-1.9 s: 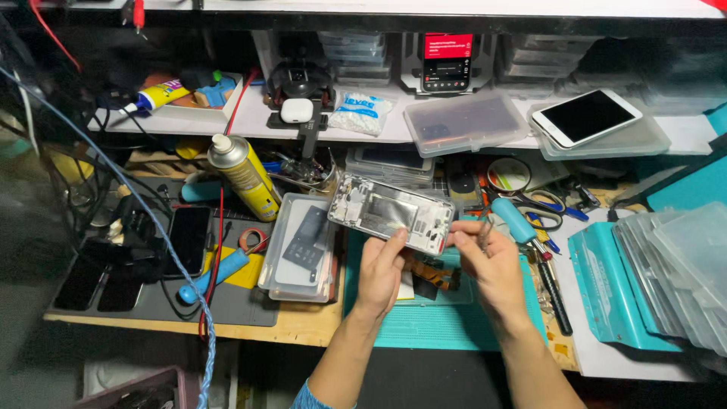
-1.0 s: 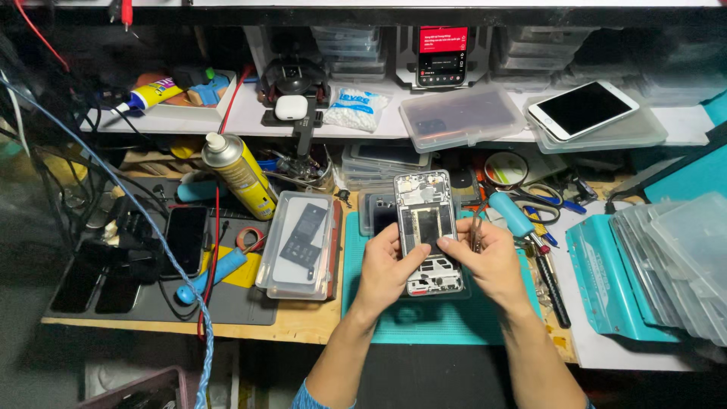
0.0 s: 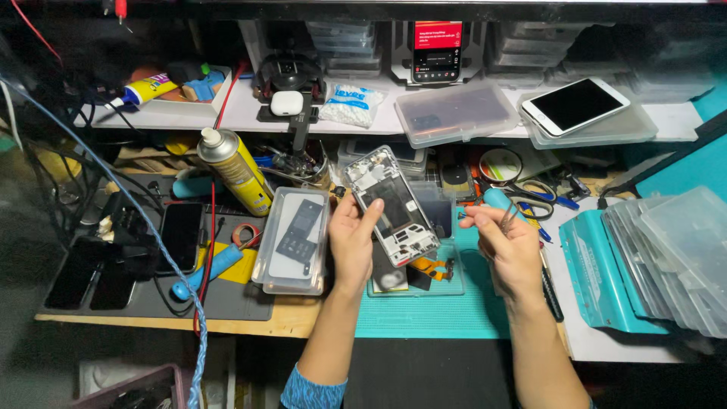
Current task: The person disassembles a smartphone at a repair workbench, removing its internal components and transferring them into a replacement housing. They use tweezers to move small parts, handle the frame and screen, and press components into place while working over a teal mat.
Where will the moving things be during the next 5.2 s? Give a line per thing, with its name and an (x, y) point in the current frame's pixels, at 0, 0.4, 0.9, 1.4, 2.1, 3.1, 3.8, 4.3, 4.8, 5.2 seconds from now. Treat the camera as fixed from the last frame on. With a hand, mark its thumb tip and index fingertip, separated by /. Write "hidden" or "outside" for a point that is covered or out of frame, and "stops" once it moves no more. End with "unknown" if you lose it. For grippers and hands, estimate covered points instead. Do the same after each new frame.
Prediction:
bare metal phone frame: (392, 206) (406, 211) (460, 206) (446, 217) (443, 235) (453, 214) (415, 254) (415, 267) stops
metal tweezers: (507, 216) (470, 215) (518, 211) (500, 218) (489, 222) (500, 206) (435, 229) (453, 216) (453, 230) (458, 223)
left hand: (378, 203)/(375, 188) (395, 213)/(392, 199) (407, 269)/(381, 232) (412, 278)/(400, 229) (399, 267)/(416, 252) (406, 260)/(410, 251) (358, 234)/(369, 218) (375, 213)/(365, 182) (371, 228)/(364, 218) (368, 228)/(362, 226)
right hand: (480, 217)/(470, 208) (440, 222)/(438, 212) (494, 212)/(497, 203) (479, 222)/(481, 212) (474, 232)/(470, 226) (482, 209)/(481, 199) (430, 238)/(430, 232) (445, 218)/(448, 206) (450, 234)/(457, 233) (452, 227)/(459, 229)

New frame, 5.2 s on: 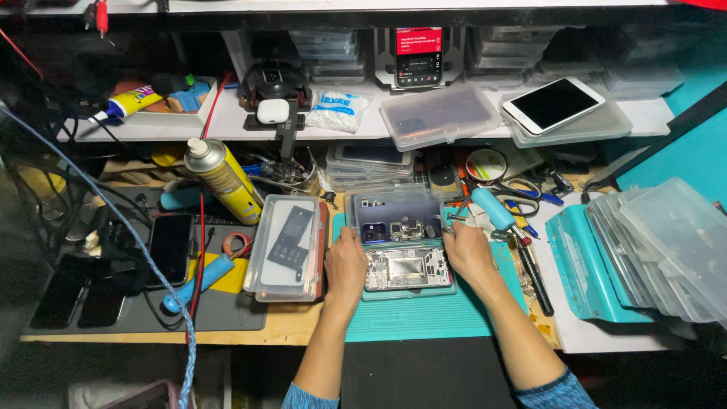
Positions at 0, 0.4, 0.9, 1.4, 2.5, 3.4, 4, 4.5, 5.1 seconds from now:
bare metal phone frame: (408, 269) (407, 267) (399, 213) (391, 193) (461, 219) (466, 199) stops
metal tweezers: (448, 224) (447, 215) (445, 167) (441, 158) (518, 184) (508, 166) (387, 208) (396, 205) (391, 230)
open clear case with blue phone back and parts: (403, 243) (403, 241) (395, 192) (388, 176) (459, 195) (463, 181) stops
clear case with white phone and black battery: (285, 248) (285, 248) (285, 248) (285, 248) (285, 248) (285, 248) (293, 232) (284, 235) (298, 233)
left hand: (359, 233)/(354, 230) (360, 227)/(355, 228) (344, 168)/(340, 169) (348, 162)/(335, 150) (450, 248)/(415, 176) (462, 224)/(423, 162) (327, 230)/(289, 207) (308, 247)/(252, 218) (332, 249)/(282, 217)
right hand: (442, 227)/(449, 229) (443, 218)/(448, 225) (430, 165)/(438, 181) (419, 144)/(425, 158) (495, 170)/(496, 179) (487, 154)/(505, 159) (372, 210)/(371, 217) (380, 205)/(375, 212) (378, 235)/(378, 245)

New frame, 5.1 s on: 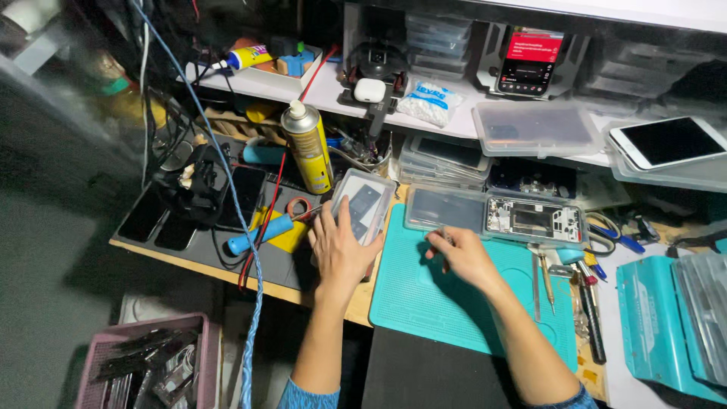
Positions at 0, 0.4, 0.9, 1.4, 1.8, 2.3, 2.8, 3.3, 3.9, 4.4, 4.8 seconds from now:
metal tweezers: (443, 234) (430, 246) (430, 239) (429, 236) (417, 254) (417, 247) (371, 209) hidden hidden hidden hidden
clear case with white phone and black battery: (358, 212) (355, 213) (350, 211) (350, 211) (351, 211) (335, 213) (339, 216) (403, 203) (453, 212) (453, 215) (459, 216)
clear case with pink phone: (358, 228) (358, 228) (358, 228) (358, 228) (358, 228) (358, 228) (358, 228) (346, 226) (336, 214) (325, 217) (357, 224)
left hand: (382, 237)/(343, 195) (379, 238)/(338, 197) (375, 234)/(342, 199) (371, 229)/(342, 200) (374, 230)/(343, 199) (350, 239)/(321, 209) (361, 241)/(323, 204) (353, 230)/(323, 202) (357, 241)/(312, 199) (294, 225)/(330, 208) (339, 221)/(347, 197)
right hand: (429, 235)/(426, 245) (416, 247)/(412, 256) (416, 241)/(413, 251) (417, 235)/(410, 242) (402, 257)/(399, 265) (401, 249)/(394, 255) (358, 214)/(367, 237) (428, 210)/(427, 220) (485, 213)/(483, 223) (485, 217)/(479, 224) (492, 218)/(482, 225)

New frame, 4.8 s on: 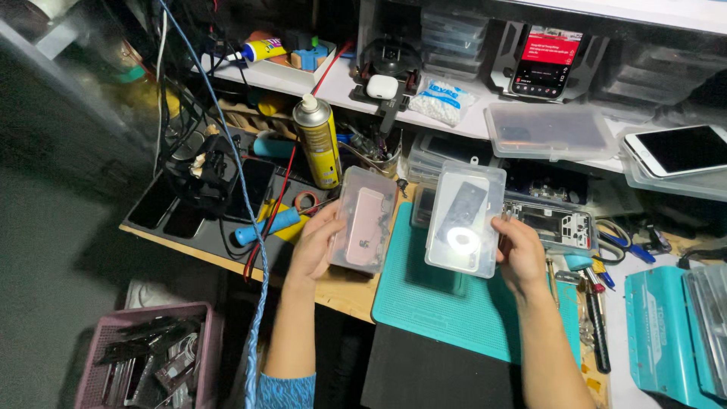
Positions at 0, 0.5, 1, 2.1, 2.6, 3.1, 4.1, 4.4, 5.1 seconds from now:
metal tweezers: hidden hidden (455, 225) hidden hidden (413, 241) (508, 235) (498, 229) (514, 234)
clear case with white phone and black battery: (466, 217) (427, 225) (395, 225) (349, 220) (361, 212) (356, 213) stops
clear case with dark phone: (423, 206) (423, 206) (423, 206) (423, 206) (423, 206) (423, 206) (456, 215) (455, 218) (454, 221)
left hand: (345, 217)/(354, 194) (395, 236)/(394, 210) (382, 236)/(387, 215) (360, 221)/(408, 233) (346, 205)/(353, 205) (343, 207)/(329, 194) (453, 243)/(441, 189) (447, 248)/(444, 186) (441, 247)/(452, 191)
right hand: (499, 221)/(489, 227) (459, 226)/(449, 235) (446, 231)/(434, 232) (450, 223)/(438, 232) (436, 230)/(423, 237) (404, 247)/(393, 242) (487, 230)/(499, 221) (483, 233)/(501, 217) (499, 233)/(516, 221)

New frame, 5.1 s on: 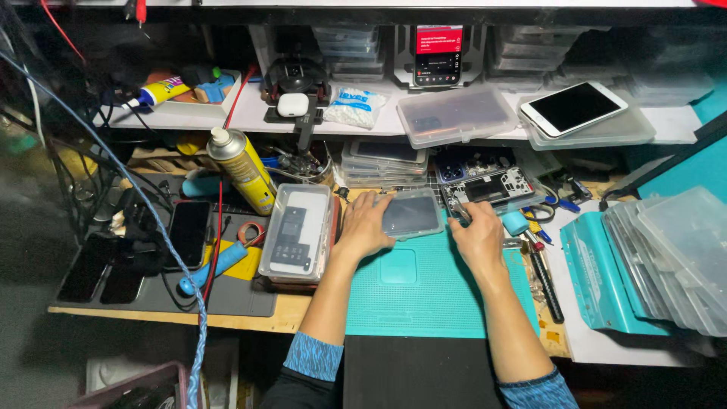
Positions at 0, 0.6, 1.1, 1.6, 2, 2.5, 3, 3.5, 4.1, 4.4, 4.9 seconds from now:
metal tweezers: (460, 214) (461, 200) (465, 199) (467, 201) (468, 204) (463, 210) (464, 208) (479, 210) (464, 209) (438, 168) (468, 184)
clear case with dark phone: (403, 215) (388, 205) (374, 219) (373, 211) (372, 209) (374, 210) (368, 213) (401, 225) (411, 219) stops
clear hinged case for white-front phone: (385, 152) (385, 152) (385, 152) (385, 152) (385, 152) (385, 152) (385, 152) (385, 152) (385, 152) (391, 159) (402, 181)
white-front smartphone: hidden hidden hidden hidden hidden hidden hidden hidden hidden (391, 154) (402, 179)
left hand: (397, 243)/(395, 187) (386, 234)/(378, 196) (334, 216)/(386, 216) (337, 206)/(392, 208) (336, 207)/(394, 208) (352, 214)/(393, 210) (350, 216)/(394, 213) (402, 265)/(383, 217) (408, 246)/(397, 191) (388, 165)/(340, 136) (384, 194)/(348, 174)
right hand: (447, 216)/(459, 202) (454, 200)/(444, 201) (450, 196)/(439, 197) (452, 199)/(441, 200) (452, 205)/(441, 206) (445, 210)/(434, 211) (446, 209)/(435, 210) (462, 209)/(453, 207) (447, 211)/(440, 208) (419, 165)/(420, 161) (441, 181)/(445, 187)

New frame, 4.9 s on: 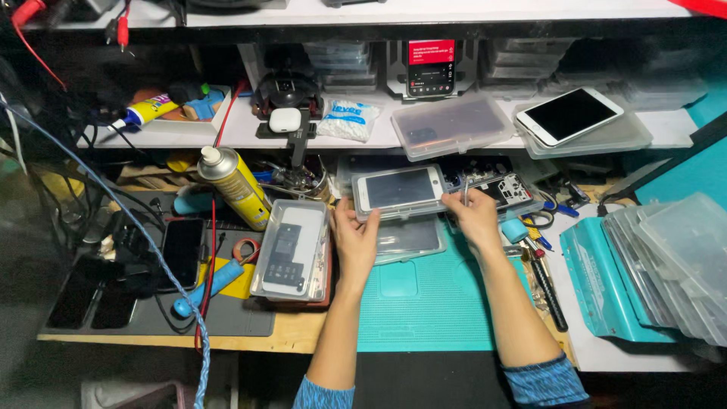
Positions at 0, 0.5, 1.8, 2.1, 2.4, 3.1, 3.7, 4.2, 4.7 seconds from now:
metal tweezers: (465, 191) (480, 221) (449, 235) (440, 247) (432, 252) (423, 264) (404, 182) (468, 214) (477, 244)
clear hinged case for white-front phone: (399, 191) (409, 215) (404, 221) (403, 236) (400, 236) (401, 251) (406, 248) (403, 233) (403, 229)
white-front smartphone: (399, 187) (410, 215) (406, 223) (403, 238) (400, 237) (403, 258) (408, 250) (411, 246) (409, 241)
left hand: (381, 204)/(343, 185) (377, 239)/(379, 222) (394, 261)/(381, 229) (381, 249)/(375, 228) (374, 236)/(352, 219) (379, 287)/(362, 242) (378, 277)/(378, 244) (403, 265)/(399, 228) (406, 256)/(404, 221)
right hand: (438, 188)/(442, 195) (464, 221)/(460, 219) (428, 233)/(428, 242) (418, 245)/(434, 260) (409, 253)/(419, 268) (426, 284)/(427, 262) (398, 181)/(399, 168) (462, 219)/(464, 210) (464, 252)/(476, 242)

